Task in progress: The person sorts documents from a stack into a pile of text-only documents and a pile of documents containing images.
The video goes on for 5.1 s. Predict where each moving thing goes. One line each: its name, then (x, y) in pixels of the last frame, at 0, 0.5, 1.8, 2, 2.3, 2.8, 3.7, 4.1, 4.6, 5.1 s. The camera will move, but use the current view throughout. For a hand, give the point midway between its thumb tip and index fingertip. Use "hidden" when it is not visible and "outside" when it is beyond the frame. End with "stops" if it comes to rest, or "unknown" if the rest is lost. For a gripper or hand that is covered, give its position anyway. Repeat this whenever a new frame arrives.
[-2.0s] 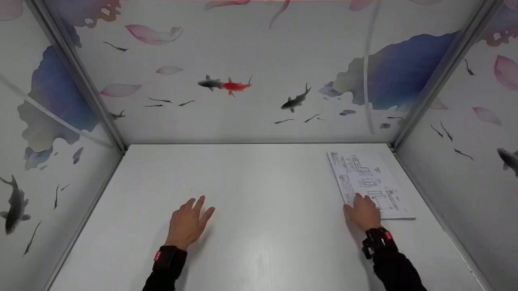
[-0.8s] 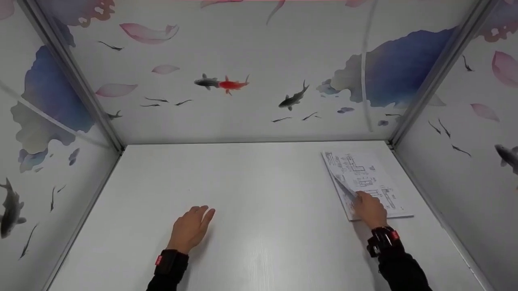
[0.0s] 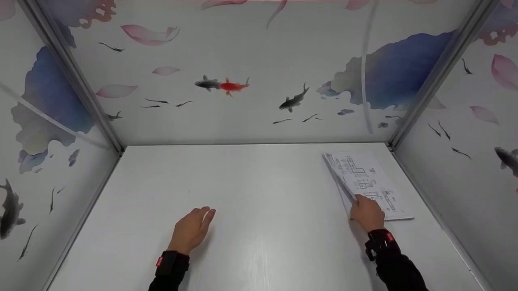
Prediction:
technical drawing sheet with red stamp: (363, 181) (360, 179) (306, 166) (294, 165) (278, 169) (260, 170) (250, 167) (253, 169) (265, 168) (269, 168)
left hand: (217, 210) (224, 212) (244, 204) (256, 199) (266, 186) (267, 167) (258, 166) (254, 167) (259, 168) (250, 172)
right hand: (357, 199) (361, 192) (333, 176) (324, 176) (307, 177) (293, 180) (266, 192) (276, 187) (292, 183) (296, 176)

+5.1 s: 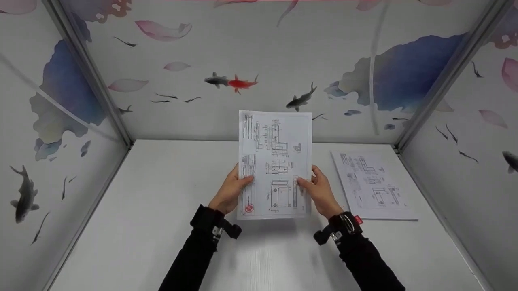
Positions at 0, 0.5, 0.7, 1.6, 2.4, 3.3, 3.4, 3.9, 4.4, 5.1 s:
technical drawing sheet with red stamp: (274, 165) (271, 167) (273, 164) (275, 159) (269, 160) (256, 154) (255, 155) (247, 159) (233, 161) (211, 169)
left hand: (256, 167) (256, 168) (257, 168) (257, 180) (250, 180) (238, 179) (236, 179) (227, 181) (213, 184) (192, 191)
right hand: (301, 173) (292, 176) (292, 176) (288, 182) (285, 183) (285, 187) (284, 188) (283, 190) (281, 194) (247, 199)

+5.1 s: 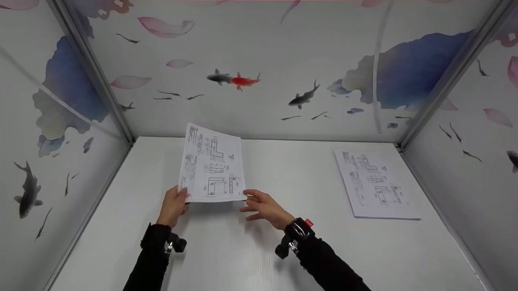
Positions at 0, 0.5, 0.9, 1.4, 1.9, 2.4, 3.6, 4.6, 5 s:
technical drawing sheet with red stamp: (213, 167) (207, 171) (208, 173) (209, 177) stops
left hand: (194, 189) (189, 189) (189, 189) (189, 190) (187, 197) (182, 204) (191, 196) (232, 192) (247, 196)
right hand: (249, 197) (243, 200) (241, 201) (240, 204) (242, 204) (242, 205) (267, 206) (338, 191) (352, 198)

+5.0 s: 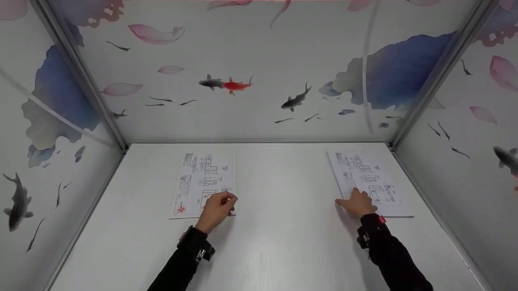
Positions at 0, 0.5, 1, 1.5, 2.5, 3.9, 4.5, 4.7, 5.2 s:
left hand: (242, 200) (252, 204) (253, 207) (254, 207) (260, 210) stops
right hand: (346, 198) (354, 200) (357, 191) (351, 204) (354, 207) (351, 206) (350, 202) (348, 194) (351, 195)

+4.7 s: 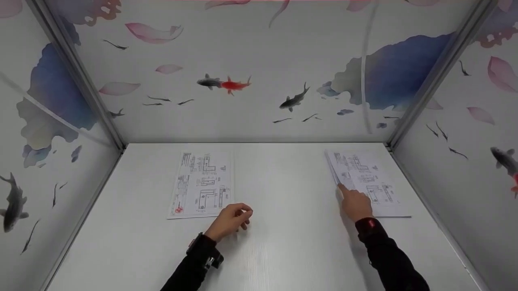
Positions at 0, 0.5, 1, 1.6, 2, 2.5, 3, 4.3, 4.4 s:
right hand: (346, 195) (349, 195) (352, 197) (381, 205) (387, 204) (390, 206) (395, 202) (416, 198) (416, 197)

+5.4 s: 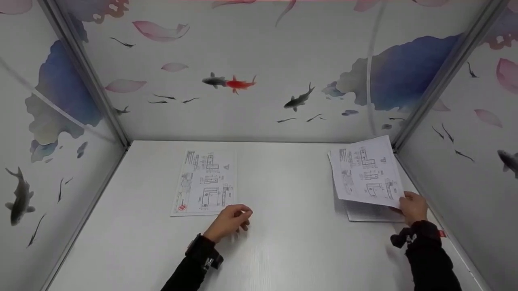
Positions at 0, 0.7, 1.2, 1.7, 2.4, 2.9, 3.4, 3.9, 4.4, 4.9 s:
technical drawing sheet without stamp: (366, 173) (332, 171) (311, 167) (291, 166) (286, 171) (286, 177) (282, 179) stops
left hand: (257, 214) (273, 204) (276, 191) (276, 183) (270, 182) (264, 195) (259, 195) (258, 199) (256, 203) (259, 208)
right hand: (403, 196) (370, 191) (350, 186) (330, 185) (316, 188) (315, 189) (314, 189) (312, 194) stops

